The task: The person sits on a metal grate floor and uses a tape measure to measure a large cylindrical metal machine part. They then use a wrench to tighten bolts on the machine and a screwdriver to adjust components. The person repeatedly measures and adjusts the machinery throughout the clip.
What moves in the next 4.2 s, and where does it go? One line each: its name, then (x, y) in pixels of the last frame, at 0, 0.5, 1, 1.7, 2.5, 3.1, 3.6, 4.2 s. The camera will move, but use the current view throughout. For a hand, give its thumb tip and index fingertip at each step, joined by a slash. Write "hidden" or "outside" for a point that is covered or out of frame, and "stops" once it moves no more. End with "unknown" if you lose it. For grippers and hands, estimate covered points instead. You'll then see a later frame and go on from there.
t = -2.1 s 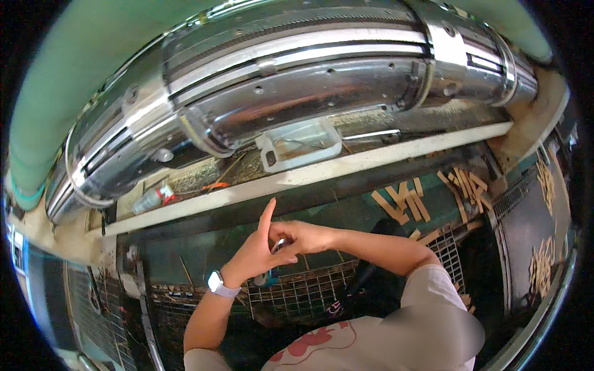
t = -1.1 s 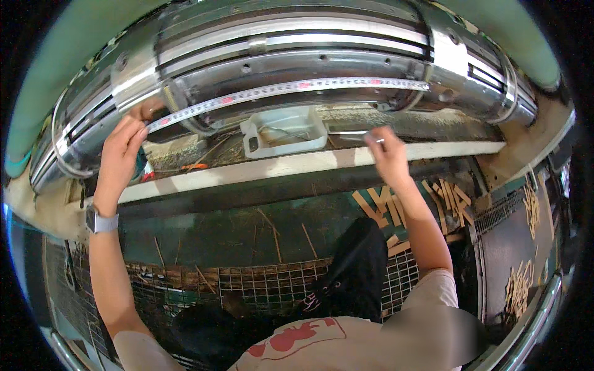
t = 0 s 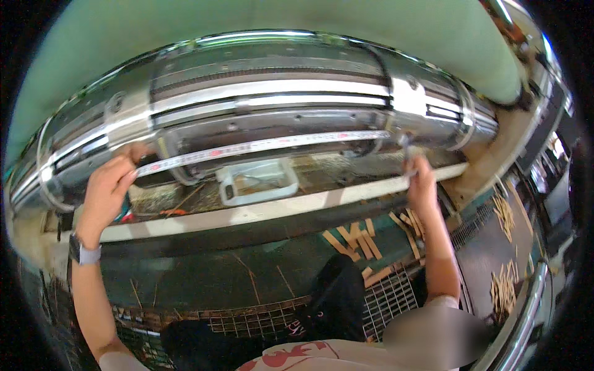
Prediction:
large silver hex wrench: (407, 153) (440, 90) (438, 88) (432, 96) (406, 162) (326, 63) (435, 100) (433, 89)
thin metal hex key: hidden hidden (448, 105) hidden hidden (335, 109) (438, 116) (444, 115)
right hand: (410, 173)/(407, 165) (452, 108)/(450, 102) (452, 102)/(449, 94) (450, 110)/(445, 101) (419, 86)/(413, 98) (359, 43)/(345, 45) (436, 109)/(438, 106) (443, 102)/(443, 98)

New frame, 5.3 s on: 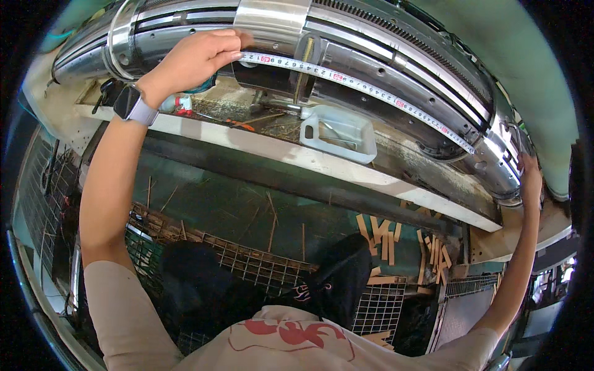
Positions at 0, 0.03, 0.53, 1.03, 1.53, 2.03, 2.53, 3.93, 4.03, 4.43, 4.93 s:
large silver hex wrench: (519, 141) (519, 142) (517, 147) (521, 147) (520, 147) (521, 147) (520, 147) (517, 147) (518, 148) (515, 150) (501, 166)
thin metal hex key: hidden hidden (505, 200) (507, 209) (507, 209) (508, 210) (509, 209) (501, 210) (501, 212) (499, 213) (487, 201)
left hand: (238, 55)/(231, 50) (236, 55)/(231, 50) (238, 53)/(231, 48) (238, 52)/(226, 49) (236, 52)/(223, 47) (237, 52)/(222, 50) (236, 53)/(225, 49) (225, 54)/(212, 51) (227, 53)/(214, 50) (230, 54)/(218, 50) (236, 53)/(223, 49)
right hand: (525, 163)/(523, 155) (523, 164)/(521, 158) (514, 160)/(513, 169) (515, 164)/(516, 163) (516, 165)/(518, 161) (517, 166)/(520, 161) (517, 165)/(518, 161) (513, 161)/(513, 166) (513, 162)/(513, 168) (511, 157)/(509, 163) (510, 140)/(504, 152)

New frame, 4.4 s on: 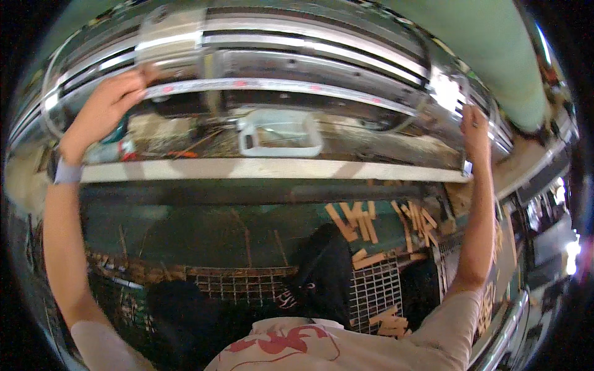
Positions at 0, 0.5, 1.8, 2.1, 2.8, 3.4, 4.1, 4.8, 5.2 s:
teal tape measure: (115, 131) (119, 130) (120, 128) (119, 129) (120, 127) (119, 127) (119, 127) (117, 129) (167, 200)
large silver hex wrench: (467, 98) (454, 119) (451, 115) (447, 112) (444, 106) (443, 103) (444, 112) (346, 146) (345, 149)
thin metal hex key: (466, 165) (449, 158) (442, 150) (439, 150) (434, 145) (432, 143) (434, 148) (371, 171) (355, 159)
left hand: (143, 93)/(132, 93) (147, 91)/(136, 91) (149, 91)/(137, 90) (150, 88)/(137, 89) (147, 91)/(138, 89) (149, 87)/(135, 89) (148, 88)/(134, 90) (144, 92)/(132, 91) (212, 176)/(201, 166)
right hand: (464, 107)/(464, 113) (459, 90)/(454, 104) (454, 89)/(450, 101) (453, 84)/(448, 94) (451, 80)/(444, 91) (451, 79)/(443, 89) (452, 82)/(447, 94) (366, 156)/(366, 152) (360, 154)/(357, 153)

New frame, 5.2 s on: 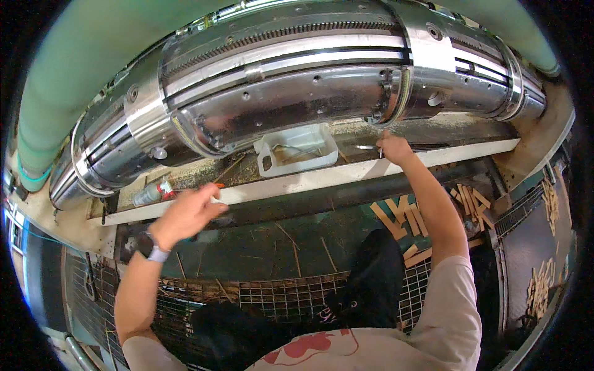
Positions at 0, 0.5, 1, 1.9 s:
thin metal hex key: (381, 154) (380, 162) (379, 163) (430, 169)
left hand: (223, 208)/(213, 201) (294, 186)/(285, 179) stops
right hand: (385, 148)/(382, 147) (382, 153)/(382, 152) (376, 152)/(381, 154) (432, 160)/(429, 169)

